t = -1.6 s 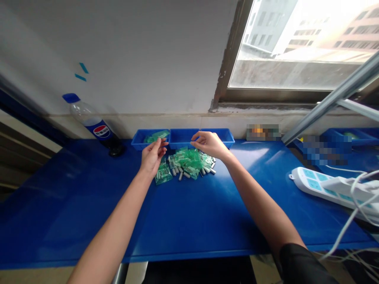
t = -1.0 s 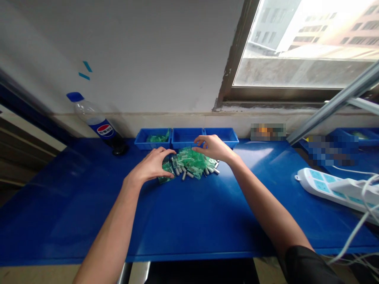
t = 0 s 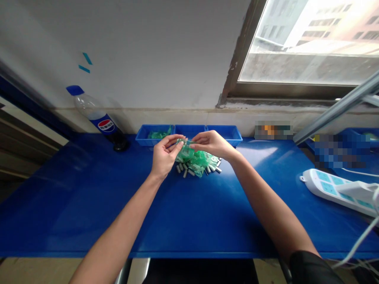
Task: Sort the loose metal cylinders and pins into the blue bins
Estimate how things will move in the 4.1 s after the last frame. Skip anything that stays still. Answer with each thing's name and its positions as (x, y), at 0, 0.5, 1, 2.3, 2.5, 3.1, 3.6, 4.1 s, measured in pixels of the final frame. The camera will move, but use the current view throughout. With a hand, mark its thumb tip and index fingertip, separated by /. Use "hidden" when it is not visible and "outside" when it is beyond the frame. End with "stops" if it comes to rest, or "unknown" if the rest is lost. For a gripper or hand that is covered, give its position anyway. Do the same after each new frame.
small green plastic bag: (184, 147) (178, 135) (163, 135) hidden hidden hidden hidden hidden
small green plastic bag: (166, 167) (166, 167) (167, 162) (188, 146) (177, 134) (161, 134) hidden hidden
left hand: (186, 142)/(182, 137) (178, 139)/(175, 143) (172, 166)/(175, 152) (190, 151)/(185, 158) (176, 138)/(175, 144) (178, 142)/(180, 141) (189, 152)/(191, 152) (190, 153)/(192, 152)
right hand: (190, 147)/(190, 145) (195, 138)/(193, 137) (196, 142)/(194, 142) (194, 143)/(194, 142) (196, 138)/(195, 138) (198, 155)/(194, 146) (200, 147)/(197, 145) (199, 143)/(196, 140)

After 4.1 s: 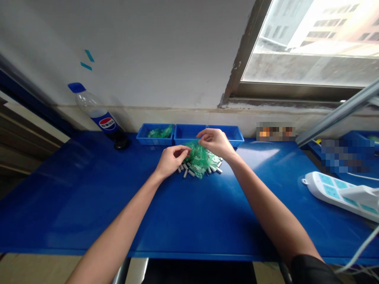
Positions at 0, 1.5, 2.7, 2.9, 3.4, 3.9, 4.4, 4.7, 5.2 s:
small green plastic bag: hidden (198, 154) (198, 154) (198, 151) (194, 148) (154, 134) hidden hidden hidden
small green plastic bag: hidden hidden (199, 174) (199, 174) (199, 174) (199, 174) (200, 175) (199, 176) (201, 164)
left hand: (190, 152)/(192, 152) (177, 139)/(180, 141) (192, 151)/(191, 153) (192, 151)/(190, 152) (194, 155)/(189, 163) (166, 131)/(169, 132) (181, 139)/(184, 146) (184, 141)/(186, 148) (187, 145)/(189, 149)
right hand: (200, 143)/(197, 139) (199, 155)/(201, 149) (203, 148)/(204, 148) (201, 144)/(204, 144) (194, 144)/(199, 139) (197, 154)/(199, 149) (200, 170)/(204, 164) (201, 177)/(201, 165) (200, 159)/(202, 157)

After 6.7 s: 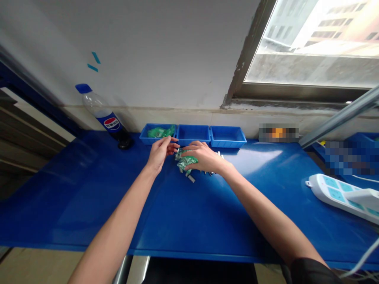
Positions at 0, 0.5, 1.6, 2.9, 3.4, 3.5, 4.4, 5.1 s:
small green plastic bag: (188, 163) (191, 154) (160, 132) hidden hidden hidden hidden hidden
small green plastic bag: hidden hidden (198, 156) (198, 150) (188, 141) (179, 133) (161, 131) hidden
small green plastic bag: hidden hidden hidden hidden (205, 160) (205, 160) (200, 154) (194, 148)
left hand: (173, 135)/(177, 141) (185, 143)/(185, 148) (169, 134)/(172, 136) (192, 151)/(191, 152) (186, 146)/(183, 153) (179, 139)/(177, 145) (184, 141)/(185, 144) (192, 150)/(189, 157)
right hand: (185, 169)/(182, 158) (188, 151)/(187, 145) (196, 160)/(194, 148) (200, 146)/(201, 142) (200, 144)/(202, 142) (202, 146)/(202, 144) (202, 151)/(201, 146) (197, 147)/(200, 143)

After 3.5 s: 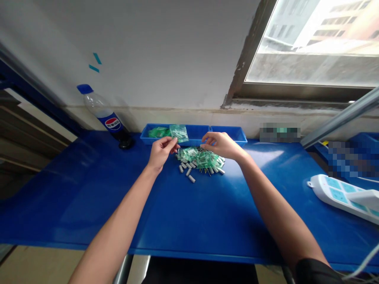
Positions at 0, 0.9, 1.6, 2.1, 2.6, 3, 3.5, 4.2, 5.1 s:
small green plastic bag: (179, 133) (162, 131) hidden hidden hidden hidden hidden hidden hidden
small green plastic bag: (205, 160) (200, 154) (195, 148) (159, 130) hidden hidden hidden hidden hidden
small green plastic bag: (217, 161) (217, 161) (217, 161) (217, 161) (214, 160) (206, 147) (196, 147) (157, 129) hidden
small green plastic bag: hidden hidden hidden (190, 155) (190, 155) (190, 155) (190, 155) (190, 156) (191, 144)
left hand: (179, 139)/(177, 145) (184, 141)/(185, 144) (192, 150)/(189, 157) (166, 134)/(167, 133) (184, 143)/(185, 144) (191, 147)/(191, 147) (192, 149)/(191, 155) (166, 134)/(170, 137) (191, 149)/(188, 154)
right hand: (202, 146)/(203, 144) (202, 151)/(201, 146) (197, 147)/(200, 143) (202, 146)/(203, 145) (214, 165)/(211, 152) (206, 150)/(204, 146) (194, 147)/(195, 146) (196, 158)/(188, 150) (194, 141)/(194, 141)

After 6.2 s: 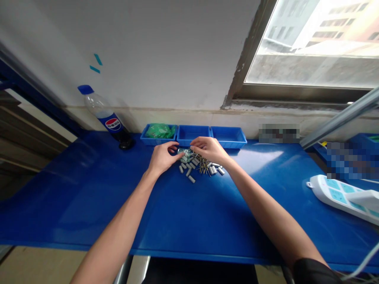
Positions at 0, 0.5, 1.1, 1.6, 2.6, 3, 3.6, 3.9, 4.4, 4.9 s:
small green plastic bag: (187, 155) (187, 155) (186, 147) (183, 135) (162, 132) (166, 132) (166, 132) hidden hidden hidden
small silver metal cylinder: hidden hidden hidden hidden hidden hidden hidden (178, 156) (197, 158) (205, 155)
left hand: (184, 154)/(181, 146) (187, 155)/(181, 143) (186, 146)/(181, 141) (168, 139)/(166, 131) (159, 138)/(161, 137) (164, 142)/(169, 140) (175, 159)/(182, 157) (178, 156)/(180, 156) (199, 160)/(198, 155) (184, 160)/(186, 156)
right hand: (192, 148)/(190, 147) (192, 150)/(190, 148) (189, 149)/(191, 148) (186, 135)/(187, 132) (167, 137)/(166, 137) (178, 135)/(173, 134) (214, 154)/(210, 153) (216, 153)/(212, 151) (199, 160)/(197, 156) (204, 156)/(204, 153)

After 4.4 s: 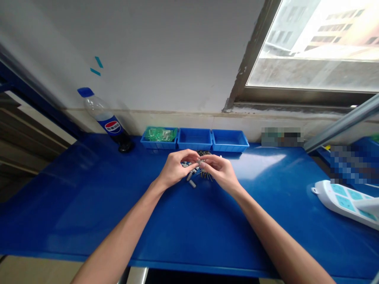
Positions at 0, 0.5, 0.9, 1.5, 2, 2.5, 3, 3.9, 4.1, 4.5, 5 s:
small silver metal cylinder: (199, 162) (206, 159) (201, 151) (193, 139) stops
small silver metal cylinder: hidden hidden (184, 162) (195, 159) (203, 163) (204, 139) stops
small silver metal cylinder: hidden hidden hidden hidden hidden (183, 164) (183, 160) (202, 146) (196, 141) stops
small silver metal cylinder: hidden hidden hidden hidden hidden hidden (185, 170) (185, 170) (185, 170) (186, 169) (197, 160)
left hand: (201, 164)/(199, 159) (185, 163)/(186, 160) (181, 161)/(185, 160) (195, 160)/(194, 160) (196, 165)/(196, 162) (183, 164)/(186, 164) (184, 161)/(185, 160) (185, 171)/(189, 166) (186, 170)/(188, 167) (186, 169)/(186, 169) (194, 162)/(194, 161)
right hand: (201, 164)/(199, 160) (206, 160)/(205, 157) (211, 157)/(210, 147) (205, 162)/(203, 155) (204, 163)/(204, 162) (207, 161)/(208, 145) (206, 161)/(206, 151) (209, 158)/(206, 150) (209, 159)/(208, 143) (208, 159)/(206, 147) (202, 166)/(199, 159)

